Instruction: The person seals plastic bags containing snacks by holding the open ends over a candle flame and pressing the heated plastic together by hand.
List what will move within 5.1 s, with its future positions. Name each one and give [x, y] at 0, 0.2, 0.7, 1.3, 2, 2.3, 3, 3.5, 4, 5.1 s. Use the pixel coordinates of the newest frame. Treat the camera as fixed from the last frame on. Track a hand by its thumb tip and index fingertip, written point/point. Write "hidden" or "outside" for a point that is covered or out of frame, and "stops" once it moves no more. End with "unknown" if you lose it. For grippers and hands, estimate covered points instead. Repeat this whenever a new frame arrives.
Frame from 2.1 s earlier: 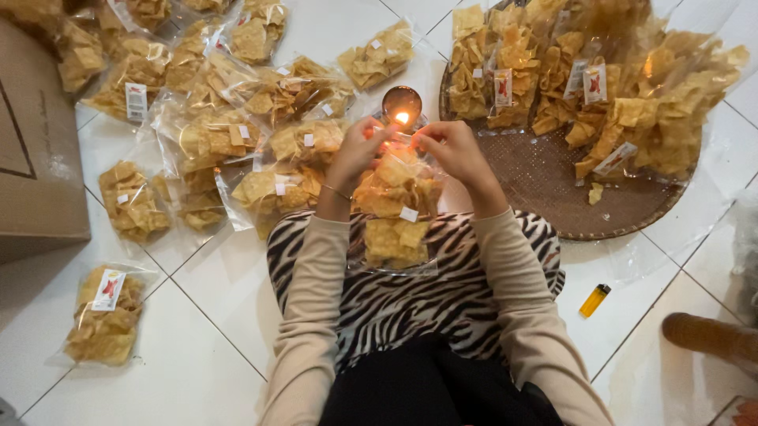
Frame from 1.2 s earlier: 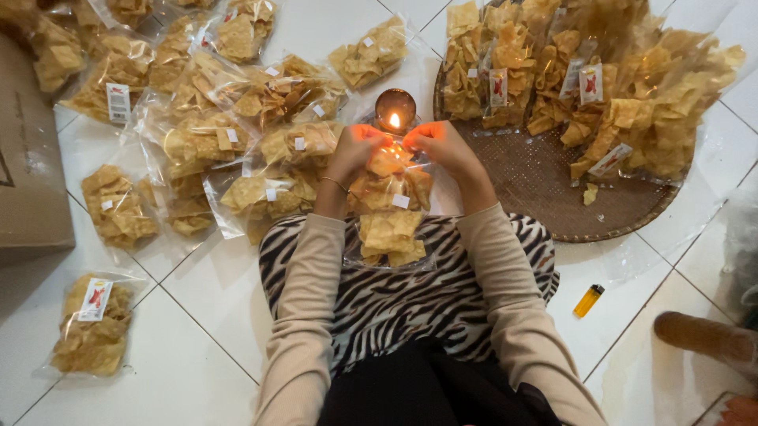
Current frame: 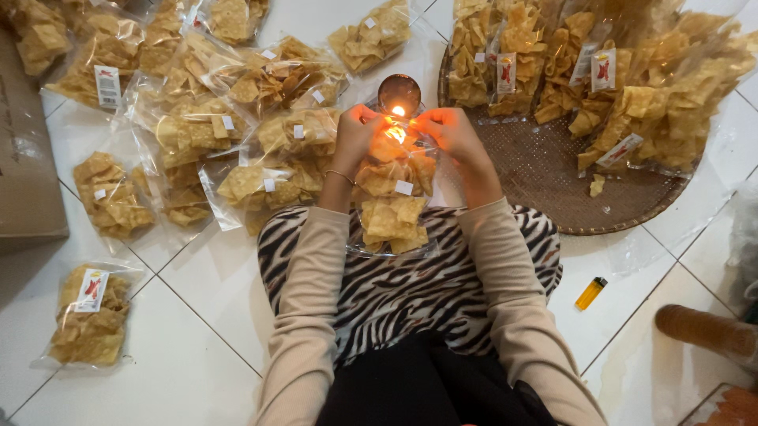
clear bag of chips with small white sticker: [394, 192] [396, 192] [400, 194] [404, 195] [407, 194] [408, 195] [410, 195] [411, 196] [413, 196] [408, 221]
left hand: [384, 119]/[380, 121] [387, 121]/[380, 123] [390, 119]/[381, 122] [393, 121]/[382, 123] [392, 121]/[382, 124] [392, 121]/[385, 125] [394, 121]/[386, 125] [394, 121]/[389, 126] [396, 120]/[394, 125] [397, 140]/[393, 143]
right hand: [417, 125]/[414, 129] [421, 125]/[419, 133] [427, 126]/[424, 133] [433, 129]/[430, 134] [435, 130]/[434, 136] [437, 132]/[435, 138] [440, 134]/[439, 139] [443, 136]/[441, 139] [445, 137]/[443, 140] [427, 166]/[405, 138]

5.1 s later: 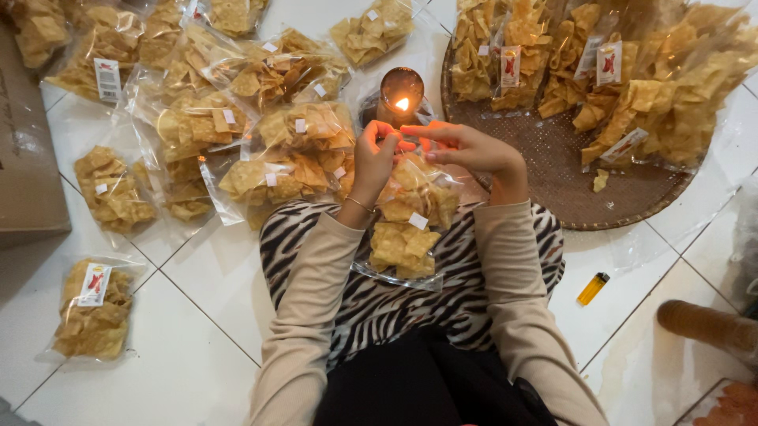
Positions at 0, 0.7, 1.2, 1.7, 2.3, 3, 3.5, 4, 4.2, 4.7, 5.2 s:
clear bag of chips with small white sticker: [409, 215] [407, 205] [400, 198] [395, 182] [395, 181] [392, 179] [390, 179] [387, 180] [387, 181] [382, 182] [378, 182]
left hand: [397, 133]/[394, 136] [378, 124]/[384, 126] [388, 128]/[393, 133] [377, 110]/[379, 117] [371, 107]/[373, 115] [367, 105]/[370, 112] [361, 106]/[363, 113] [356, 105]/[356, 112] [355, 105]/[355, 111] [349, 108]/[349, 113] [345, 108]/[345, 112]
right hand: [427, 159]/[405, 131] [426, 140]/[425, 142] [420, 130]/[418, 137] [417, 116]/[414, 125] [412, 114]/[413, 121] [412, 113]/[416, 121] [414, 112]/[422, 122] [414, 113]/[419, 118] [414, 115]/[418, 119] stops

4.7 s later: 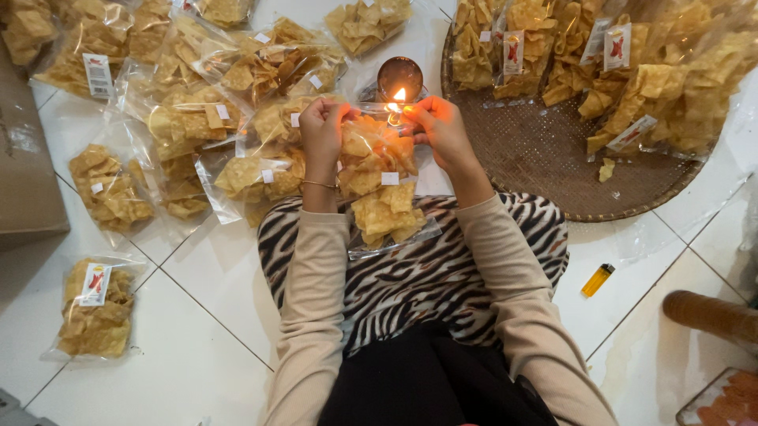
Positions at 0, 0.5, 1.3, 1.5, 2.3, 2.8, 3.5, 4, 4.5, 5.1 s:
clear bag of chips with small white sticker: [380, 179] [376, 179] [370, 180] [369, 180] [368, 180] [382, 192] [386, 203] [389, 209] [393, 216] [395, 206]
left hand: [345, 103]/[345, 108] [340, 103]/[341, 107] [331, 105]/[332, 109] [330, 105]/[330, 109] [324, 104]/[324, 112] [355, 116]/[353, 119] [368, 125]/[364, 130] [377, 128]/[373, 132] [391, 138]/[387, 141] [370, 123]/[370, 126]
right hand: [412, 107]/[411, 111] [409, 109]/[410, 112] [404, 111]/[403, 112] [403, 110]/[402, 113] [402, 110]/[399, 114] [432, 128]/[428, 117] [436, 149]/[419, 129] [431, 162]/[411, 134] [422, 167]/[405, 142] [426, 136]/[423, 140]

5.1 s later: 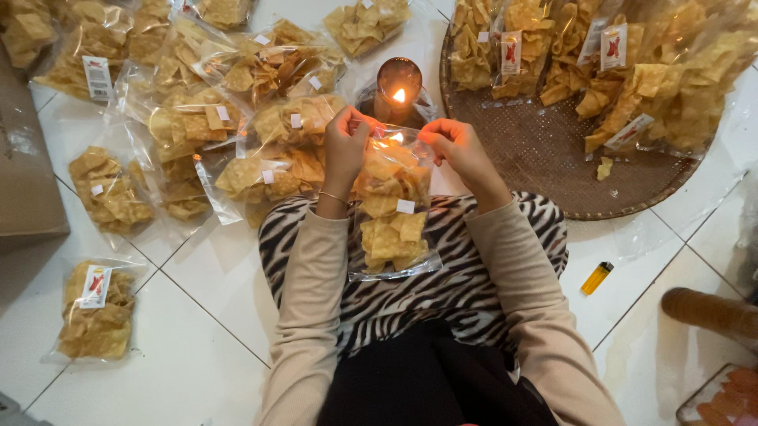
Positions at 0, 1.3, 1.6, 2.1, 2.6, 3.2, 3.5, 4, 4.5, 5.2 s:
clear bag of chips with small white sticker: [394, 205] [402, 179] [404, 179] [423, 208] [426, 210] [399, 225] [285, 196] [224, 87] [228, 90] [228, 149]
left hand: [369, 122]/[369, 126] [376, 103]/[368, 108] [378, 102]/[370, 109] [396, 130]/[390, 131] [390, 129]/[386, 134] [350, 178]/[342, 196] [206, 158]/[225, 176] [159, 131]/[177, 127] [200, 123]/[181, 106] [288, 110]/[287, 90]
right hand: [425, 135]/[422, 139] [437, 106]/[434, 110] [443, 108]/[439, 114] [441, 143]/[425, 116] [449, 138]/[441, 135] [454, 148]/[454, 154] [463, 118]/[465, 130] [483, 104]/[479, 112] [525, 100]/[525, 101] [589, 86]/[628, 67]

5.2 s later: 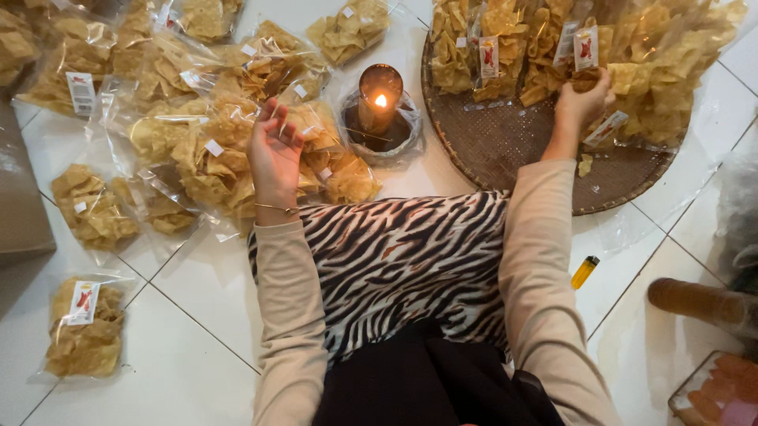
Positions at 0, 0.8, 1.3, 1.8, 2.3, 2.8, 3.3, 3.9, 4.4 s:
clear bag of chips with printed label: [623, 103] [623, 103] [623, 103] [633, 89] [614, 62] [434, 237] [413, 314] [420, 372] [398, 371]
left hand: [272, 121]/[270, 102] [279, 120]/[275, 100] [275, 115]/[274, 98] [280, 117]/[279, 103] [304, 122]/[307, 113] [405, 247]/[421, 168] [409, 314]/[389, 249] [404, 334]/[410, 321] [355, 344]/[376, 335]
right hand: [569, 87]/[605, 68] [584, 77]/[606, 46] [598, 77]/[649, 29] [627, 63]/[624, 70] [649, 60]/[634, 74] [474, 197]/[464, 207] [424, 297]/[424, 284] [423, 362]/[441, 342] [446, 319]/[450, 333]

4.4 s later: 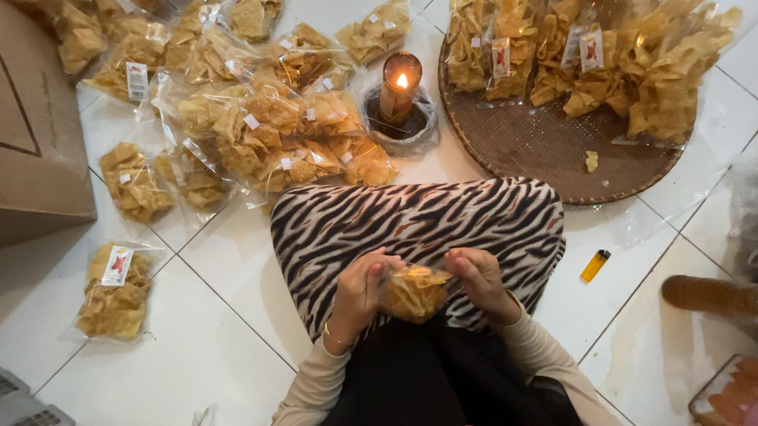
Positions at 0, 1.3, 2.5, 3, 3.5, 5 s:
clear bag of chips with printed label: [415, 291] [412, 270] [387, 163] [388, 162] [390, 159] [399, 151]
left hand: [378, 259]/[395, 261] [401, 249]/[391, 242] [389, 92]/[387, 100] [389, 101]/[387, 103] [381, 98]/[377, 101] [389, 87]/[379, 89]
right hand: [460, 259]/[462, 276] [417, 249]/[420, 242] [408, 92]/[406, 98] [412, 94]/[409, 100] [409, 93]/[412, 100] [424, 91]/[427, 95]

